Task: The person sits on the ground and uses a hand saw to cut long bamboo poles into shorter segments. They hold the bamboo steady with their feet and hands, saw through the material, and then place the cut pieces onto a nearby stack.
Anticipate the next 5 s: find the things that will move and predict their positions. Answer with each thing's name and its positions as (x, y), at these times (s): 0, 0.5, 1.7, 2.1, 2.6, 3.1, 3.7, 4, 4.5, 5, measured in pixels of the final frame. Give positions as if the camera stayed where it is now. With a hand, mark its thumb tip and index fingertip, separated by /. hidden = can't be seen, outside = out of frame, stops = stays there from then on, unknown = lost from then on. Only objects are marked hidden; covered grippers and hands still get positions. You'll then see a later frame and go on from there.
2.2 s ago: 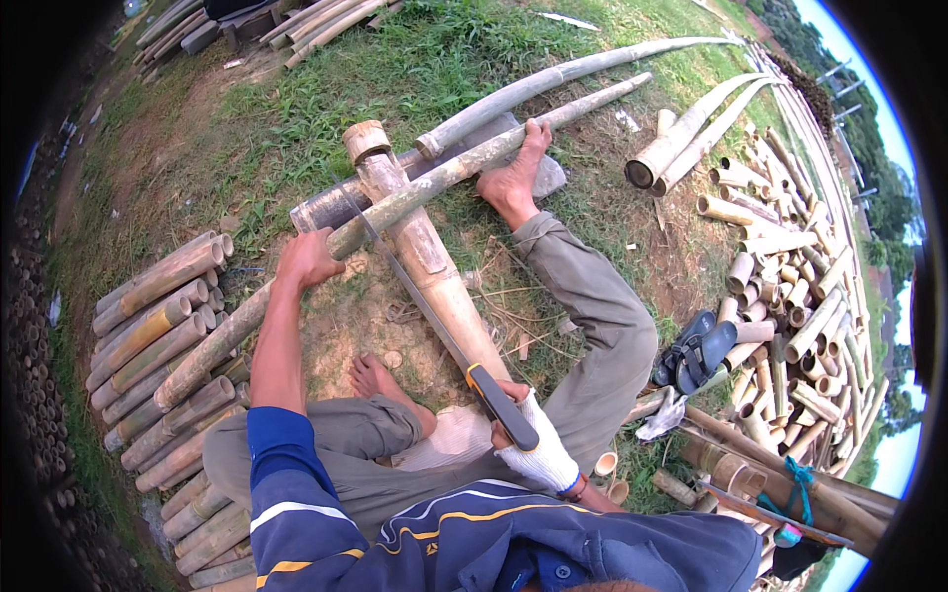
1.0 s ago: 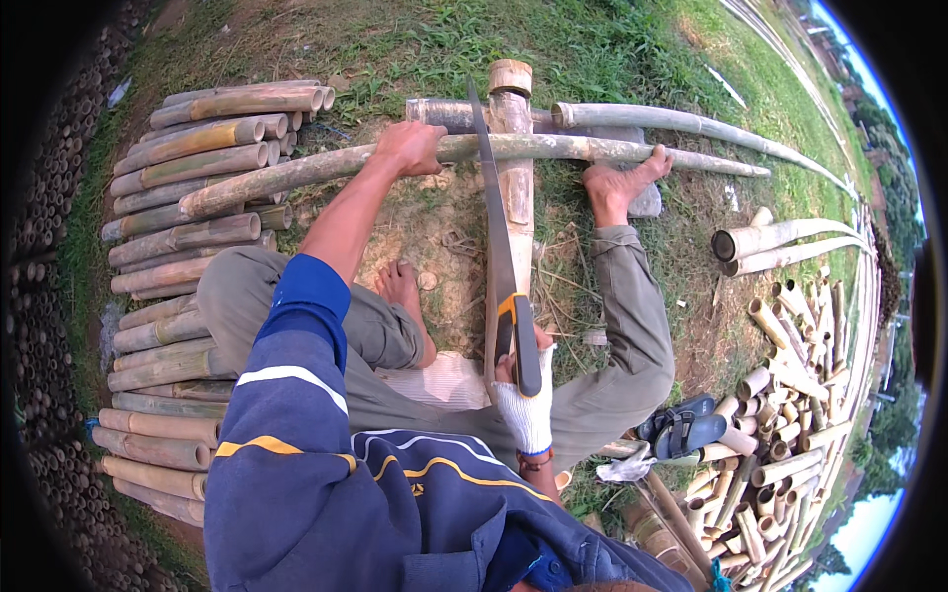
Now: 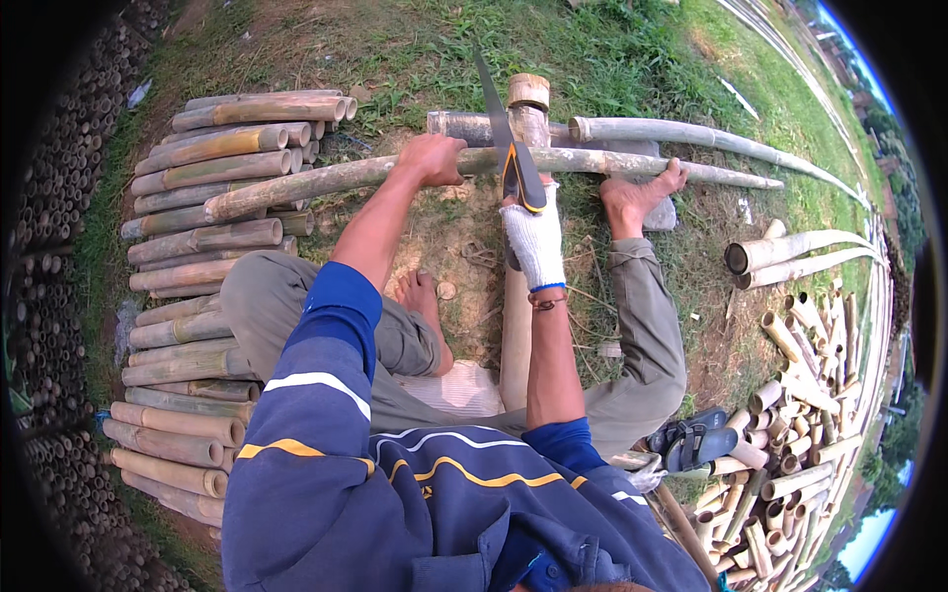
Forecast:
hand saw with black and yellow handle: (504, 136) (516, 234) (519, 296) (509, 212) (507, 175) (512, 262) (520, 266) (505, 166) (501, 144) (509, 219)
right hand: (506, 213)/(523, 186) (514, 317)/(535, 287) (518, 389)/(544, 353) (503, 283)/(528, 248) (496, 226)/(522, 196) (506, 329)/(529, 290) (528, 354)/(545, 314) (508, 251)/(526, 219) (504, 222)/(520, 194) (510, 304)/(529, 267)

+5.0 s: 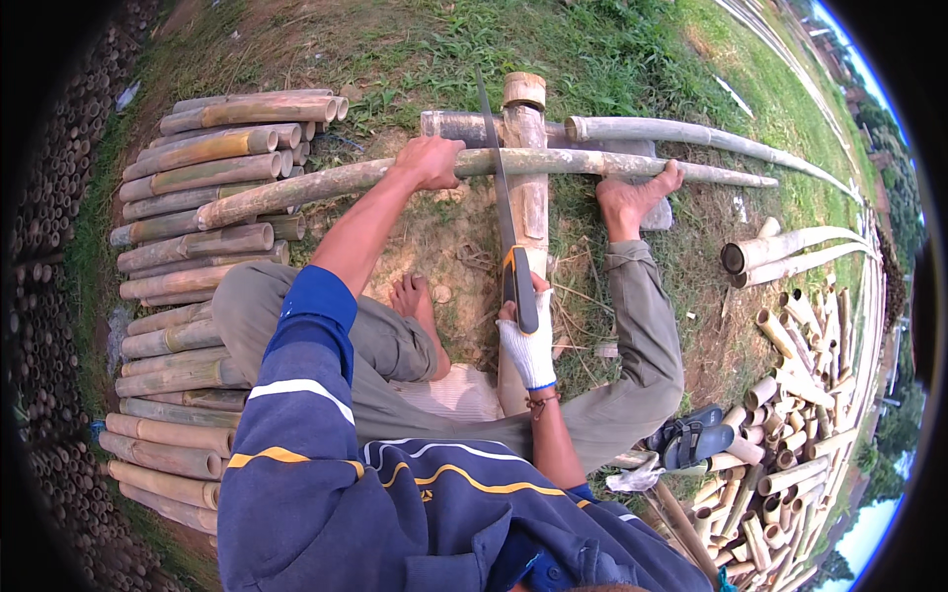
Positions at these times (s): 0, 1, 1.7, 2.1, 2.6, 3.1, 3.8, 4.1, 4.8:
hand saw with black and yellow handle: (507, 222) (513, 290) (507, 292) (493, 191) (465, 211) (469, 199) (475, 200) stops
long tapered bamboo pole: (536, 160) (540, 159) (541, 162) (540, 157) (636, 165) stops
short green bamboo segment: hidden hidden hidden hidden (229, 99) (100, 273) (126, 357) (112, 429) (247, 575)
left hand: (451, 180)/(458, 149) (447, 179)/(451, 149) (442, 181)/(444, 154) (443, 184)/(444, 149) (279, 52)/(255, 17) unknown
right hand: (508, 309)/(527, 271) (511, 363)/(534, 324) (497, 368)/(518, 325) (481, 268)/(505, 237) (453, 309)/(463, 286) (459, 300)/(466, 280) (467, 297)/(472, 281) (471, 291)/(472, 275) (475, 290)/(475, 275)

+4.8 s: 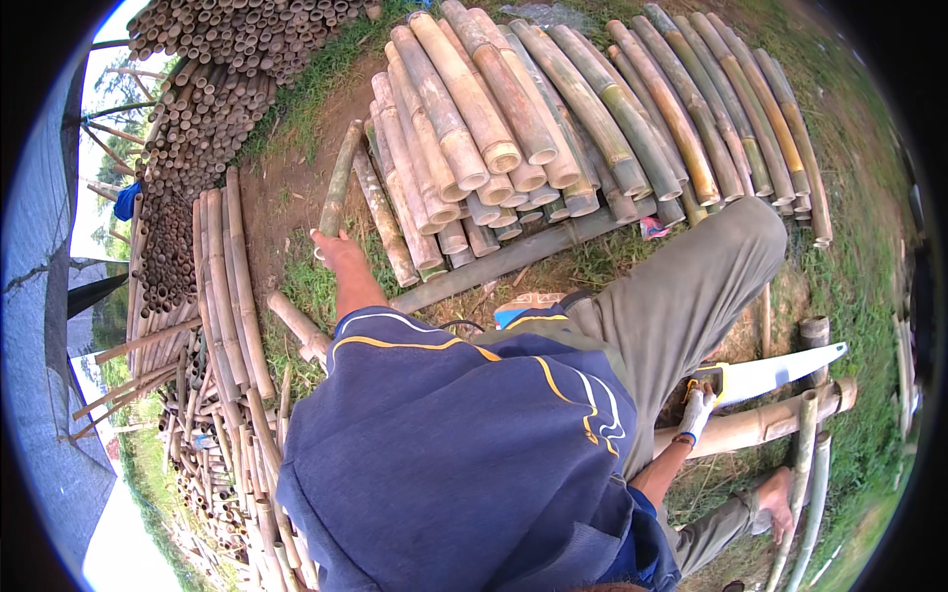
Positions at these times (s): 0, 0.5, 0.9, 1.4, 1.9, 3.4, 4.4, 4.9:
hand saw with black and yellow handle: (761, 374) (760, 379) (760, 376) (750, 367) (787, 408) (674, 588) stops
long tapered bamboo pole: (800, 481) (800, 481) (800, 481) (800, 481) (800, 481) (807, 441) (805, 460) (805, 460)
short green bamboo segment: (339, 185) (383, 211) (381, 197) hidden hidden hidden hidden hidden
thin bamboo measuring stick: (766, 311) (766, 311) (766, 311) (766, 311) (766, 311) (766, 311) (758, 289) (806, 428)
left hand: (329, 220)/(320, 240) (407, 269)/(398, 276) (377, 241)/(377, 235) (816, 188)/(823, 184) (828, 281)/(833, 275) (801, 247)/(788, 267) (733, 277)/(743, 274) (773, 390)/(791, 395)
right hand: (697, 385)/(704, 381) (696, 390)/(704, 381) (687, 386)/(696, 384) (670, 370)/(686, 371) (733, 409)/(747, 406) (689, 589)/outside stops

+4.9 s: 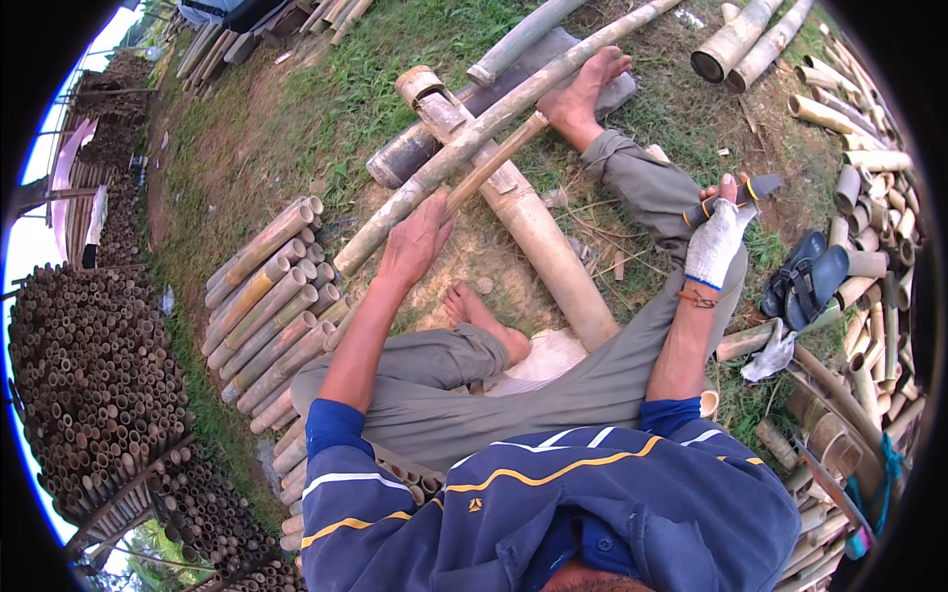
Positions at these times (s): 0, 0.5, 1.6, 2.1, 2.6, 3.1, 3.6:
long tapered bamboo pole: (496, 117) (496, 117) (509, 104) (510, 100) (495, 116) (528, 86) (481, 123)
thin bamboo measuring stick: (432, 215) (429, 162) (444, 142) (440, 146) (435, 153) (435, 152) (310, 264)
left hand: (455, 223)/(445, 194) (498, 136)/(488, 109) (509, 114)/(495, 90) (517, 112)/(495, 95) (525, 108)/(505, 88) (498, 135)/(481, 109) (361, 249)/(348, 220)

